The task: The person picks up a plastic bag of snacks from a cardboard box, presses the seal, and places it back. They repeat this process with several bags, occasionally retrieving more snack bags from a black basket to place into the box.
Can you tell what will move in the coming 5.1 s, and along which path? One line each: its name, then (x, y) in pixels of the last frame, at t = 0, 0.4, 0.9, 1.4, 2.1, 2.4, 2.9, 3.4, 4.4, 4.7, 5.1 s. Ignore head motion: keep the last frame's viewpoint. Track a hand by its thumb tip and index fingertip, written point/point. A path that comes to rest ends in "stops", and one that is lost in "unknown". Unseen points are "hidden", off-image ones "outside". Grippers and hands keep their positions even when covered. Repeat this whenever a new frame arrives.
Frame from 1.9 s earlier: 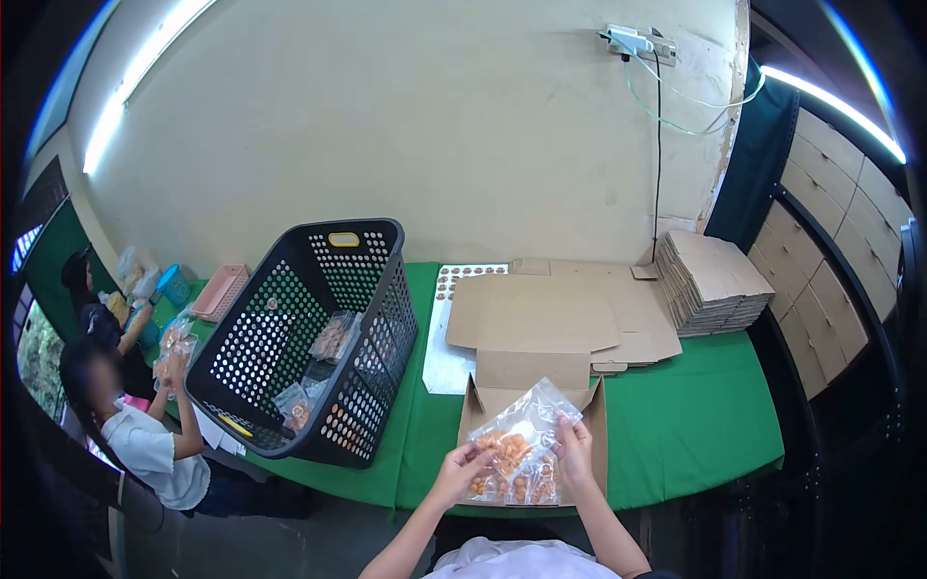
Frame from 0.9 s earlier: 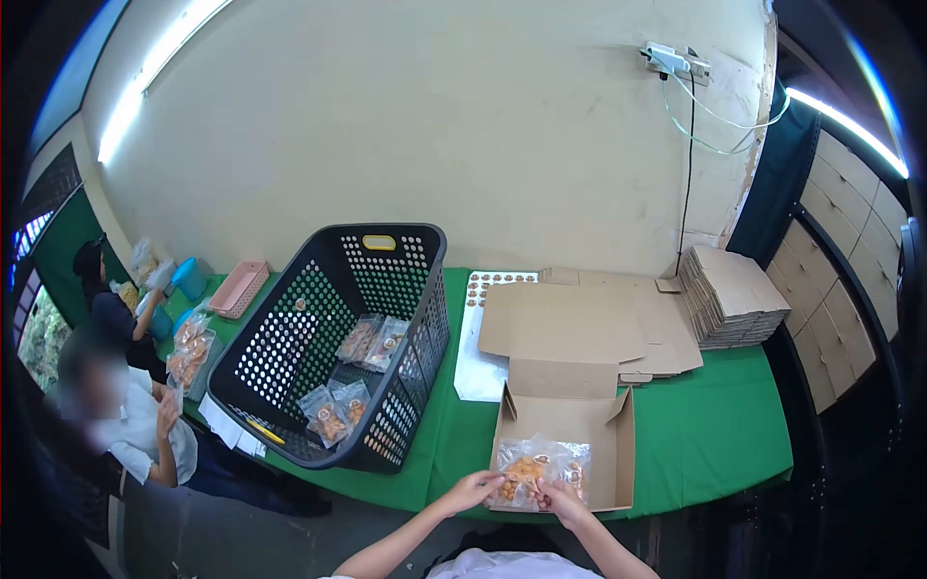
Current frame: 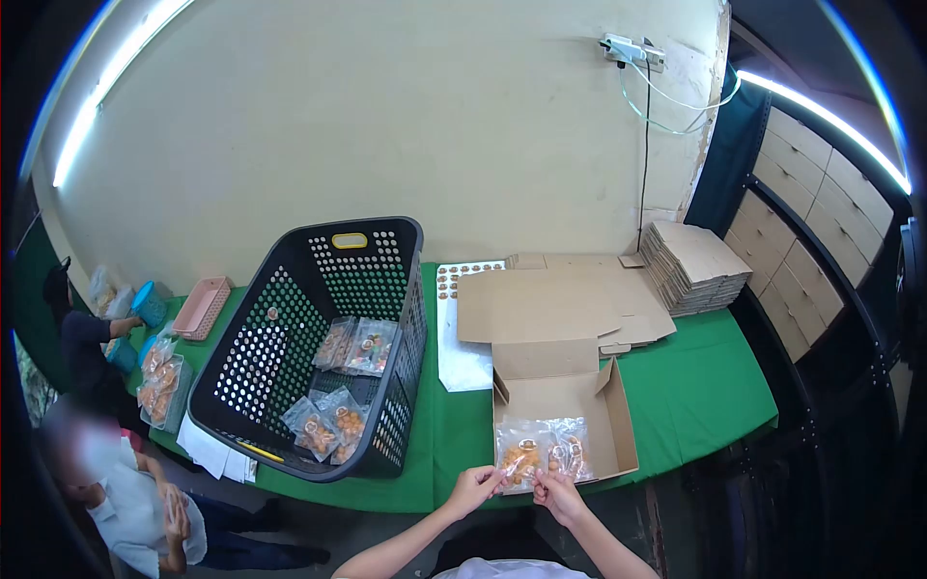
clear zip bag of orange snacks: (520, 459) (517, 455) (573, 439) (602, 420) (604, 414) (600, 434) (591, 446) (593, 441) (589, 448) stops
left hand: (503, 471)/(506, 486) (505, 468)/(499, 490) (562, 448)/(558, 469) (605, 425)/(601, 444) (605, 435)/(603, 441) (598, 445)/(591, 454) (586, 460)/(581, 435) (593, 463)/(573, 441) (236, 377)/(238, 366) (247, 360)/(247, 352) (268, 373)/(264, 357)
right hand: (540, 472)/(535, 484) (545, 466)/(543, 480) (590, 443)/(595, 460) (615, 430)/(611, 444) (620, 414)/(613, 421) (608, 440)/(607, 424) (600, 450)/(599, 431) (589, 454)/(587, 437) (278, 344)/(274, 343) (267, 362)/(275, 359) (344, 419)/(351, 409)

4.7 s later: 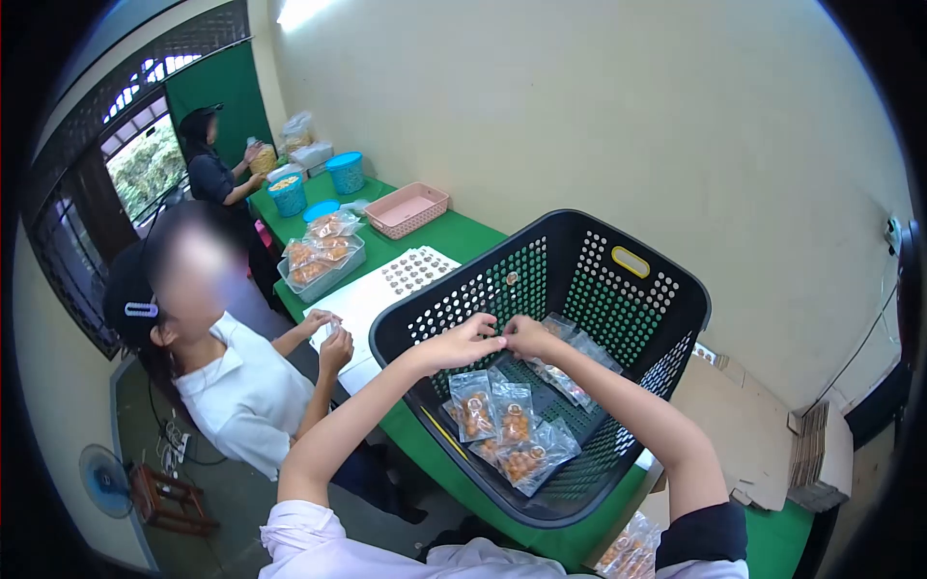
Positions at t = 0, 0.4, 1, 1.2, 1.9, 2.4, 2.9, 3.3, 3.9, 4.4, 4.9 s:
clear zip bag of orange snacks: (513, 414) (516, 421) (506, 320) (556, 355) (710, 499) (712, 516) (706, 501) (703, 496) (690, 496) (704, 488) (701, 498)
left hand: (504, 342)/(494, 322) (515, 366)/(508, 337) (494, 327)/(465, 291) (536, 374)/(537, 383) (709, 522)/(700, 516) (720, 525)/(713, 520) (709, 505)/(703, 504) (714, 493)/(705, 496) (699, 495)/(690, 498) (710, 491)/(704, 489) (708, 491)/(699, 496)
right hand: (499, 339)/(507, 338) (506, 413)/(517, 407) (504, 331)/(503, 335) (560, 364)/(549, 356) (725, 516)/(717, 505) (725, 525)/(718, 517) (725, 507)/(714, 505) (719, 495)/(710, 496) (707, 496)/(699, 496) (722, 482)/(714, 485) (721, 494)/(714, 495)

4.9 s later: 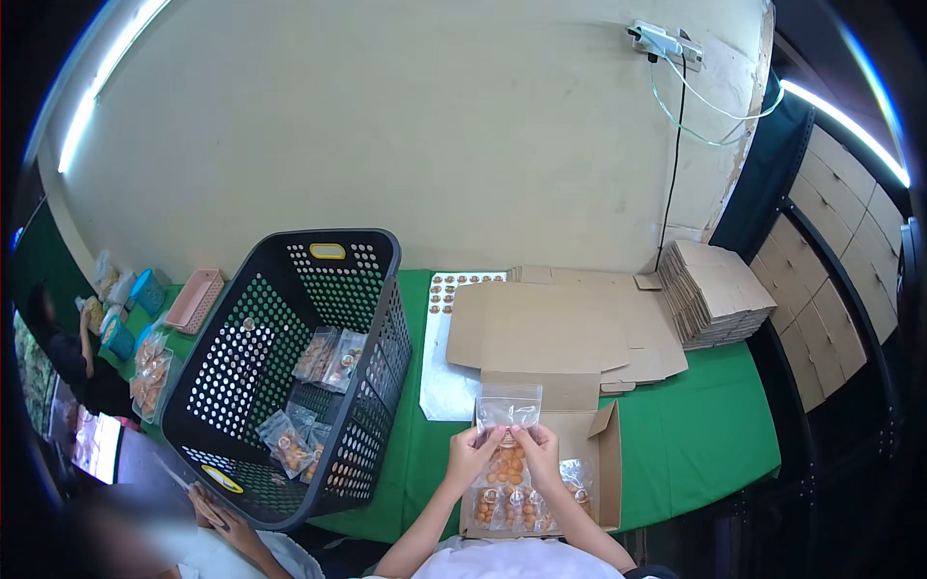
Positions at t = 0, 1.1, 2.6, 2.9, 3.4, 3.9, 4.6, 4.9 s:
left hand: (500, 430)/(499, 437) (495, 434)/(496, 434) (497, 435)/(491, 429) (507, 441)/(502, 431) (500, 428)/(499, 433) (497, 431)/(496, 430) (488, 419)/(492, 419) (485, 411)/(488, 409)
right hand: (516, 428)/(511, 430) (516, 425)/(513, 425) (512, 435)/(507, 425) (519, 430)/(514, 427) (512, 431)/(509, 431) (508, 437)/(505, 433) (506, 446)/(506, 435) (503, 446)/(503, 436)

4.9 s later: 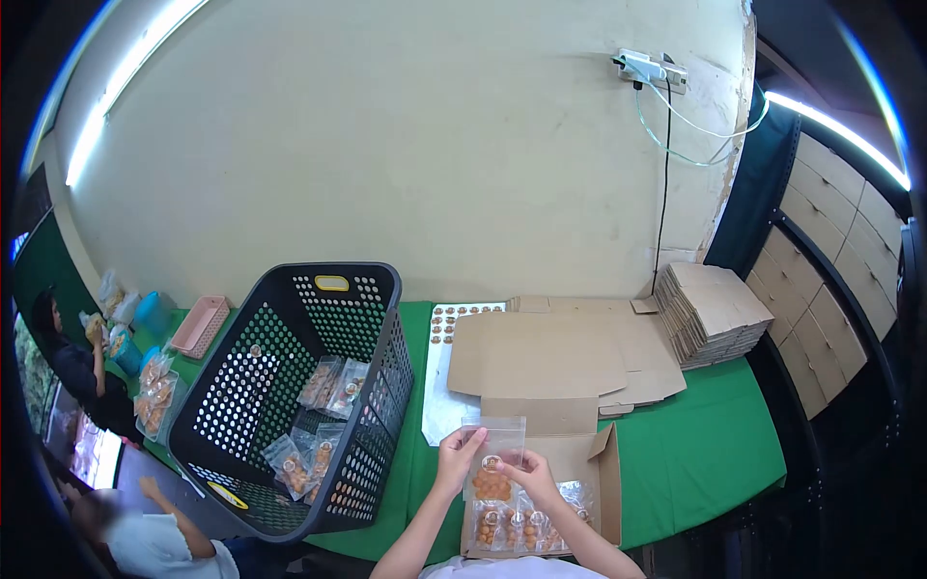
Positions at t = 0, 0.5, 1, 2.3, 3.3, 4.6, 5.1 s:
clear zip bag of orange snacks: (494, 462) (502, 475) (502, 463) (504, 439) (523, 468) (508, 486) (523, 499)
left hand: (482, 433)/(486, 432) (498, 442)/(499, 441) (480, 434)/(487, 434) (496, 437)/(494, 434) (491, 470)/(500, 467) (481, 470)/(480, 467) (491, 481)/(490, 486)
right hand: (500, 466)/(500, 457) (511, 445)/(508, 446) (525, 434)/(518, 434) (519, 432)/(520, 431) (579, 433)/(566, 441) (526, 490)/(514, 489) (539, 502)/(529, 503)

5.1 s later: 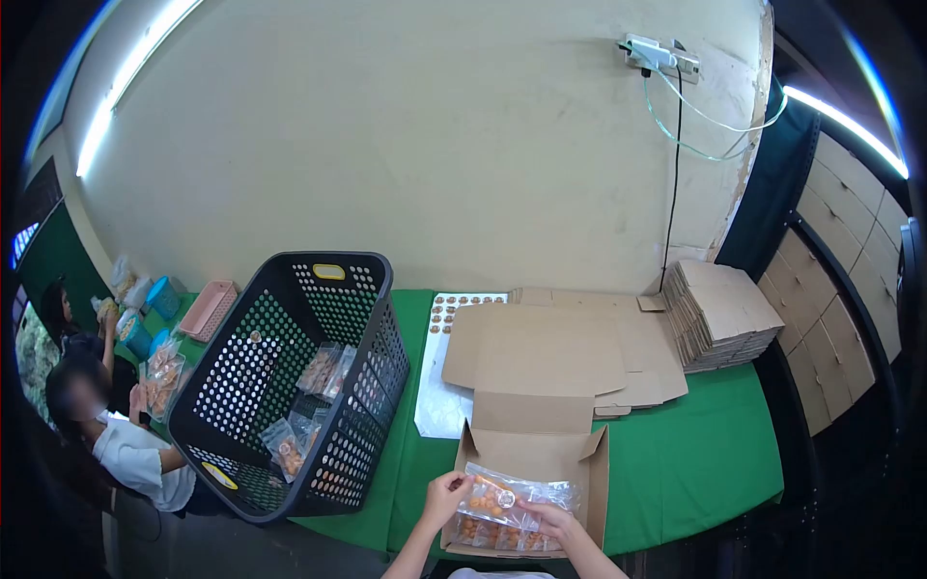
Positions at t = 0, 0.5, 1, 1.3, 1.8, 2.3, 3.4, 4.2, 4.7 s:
clear zip bag of orange snacks: (504, 498) (504, 494) (503, 484) (502, 485) (499, 479) (514, 465) (504, 463) (497, 460) (487, 468)
left hand: (471, 478)/(471, 483) (467, 472)/(468, 484) (464, 469)/(462, 480) (470, 478)/(463, 492) (458, 490)/(446, 477) (472, 516)/(450, 492) (472, 516)/(451, 495) (290, 550)/(303, 534) (183, 443)/(191, 441)
right hand: (520, 502)/(511, 501) (523, 497)/(517, 493) (520, 494)/(518, 490) (522, 494)/(520, 489) (516, 485)/(514, 484) (528, 471)/(530, 469) (520, 475)/(543, 449) (487, 481)/(494, 469) (357, 430)/(356, 434)

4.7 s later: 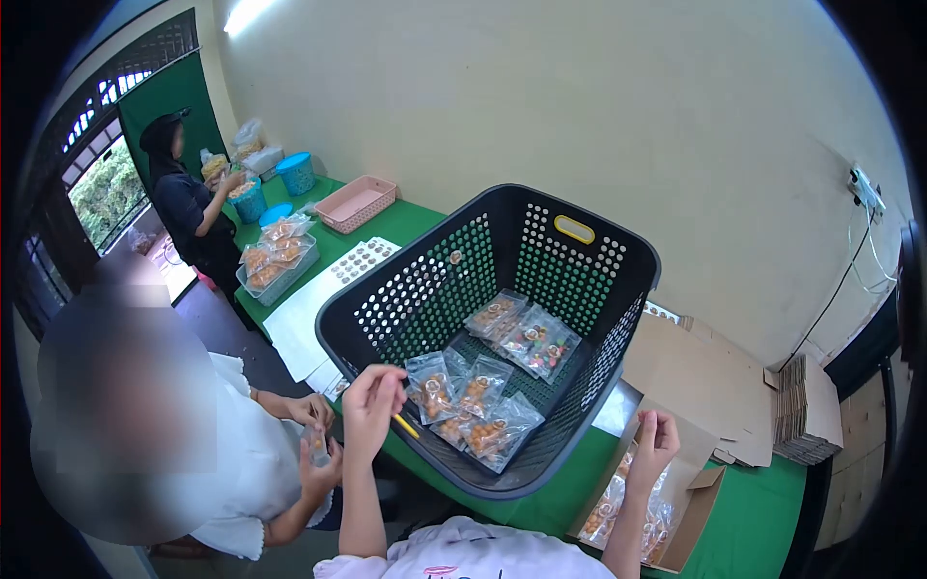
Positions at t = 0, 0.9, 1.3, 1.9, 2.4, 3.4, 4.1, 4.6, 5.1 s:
clear zip bag of orange snacks: (482, 388) (481, 383) (448, 363) (523, 359) (688, 445) (713, 489) (711, 487) (711, 492) (707, 495)
left hand: (393, 376)/(403, 375) (410, 349)/(411, 356) (406, 348)/(408, 355) (453, 388)/(471, 398) (666, 500)/(666, 467) (709, 498)/(705, 491) stops
right hand: (649, 415)/(642, 419) (455, 391)/(455, 385) (468, 368)/(464, 363) (561, 405)/(552, 361) (673, 534)/(715, 458) (718, 497)/(715, 493) stops

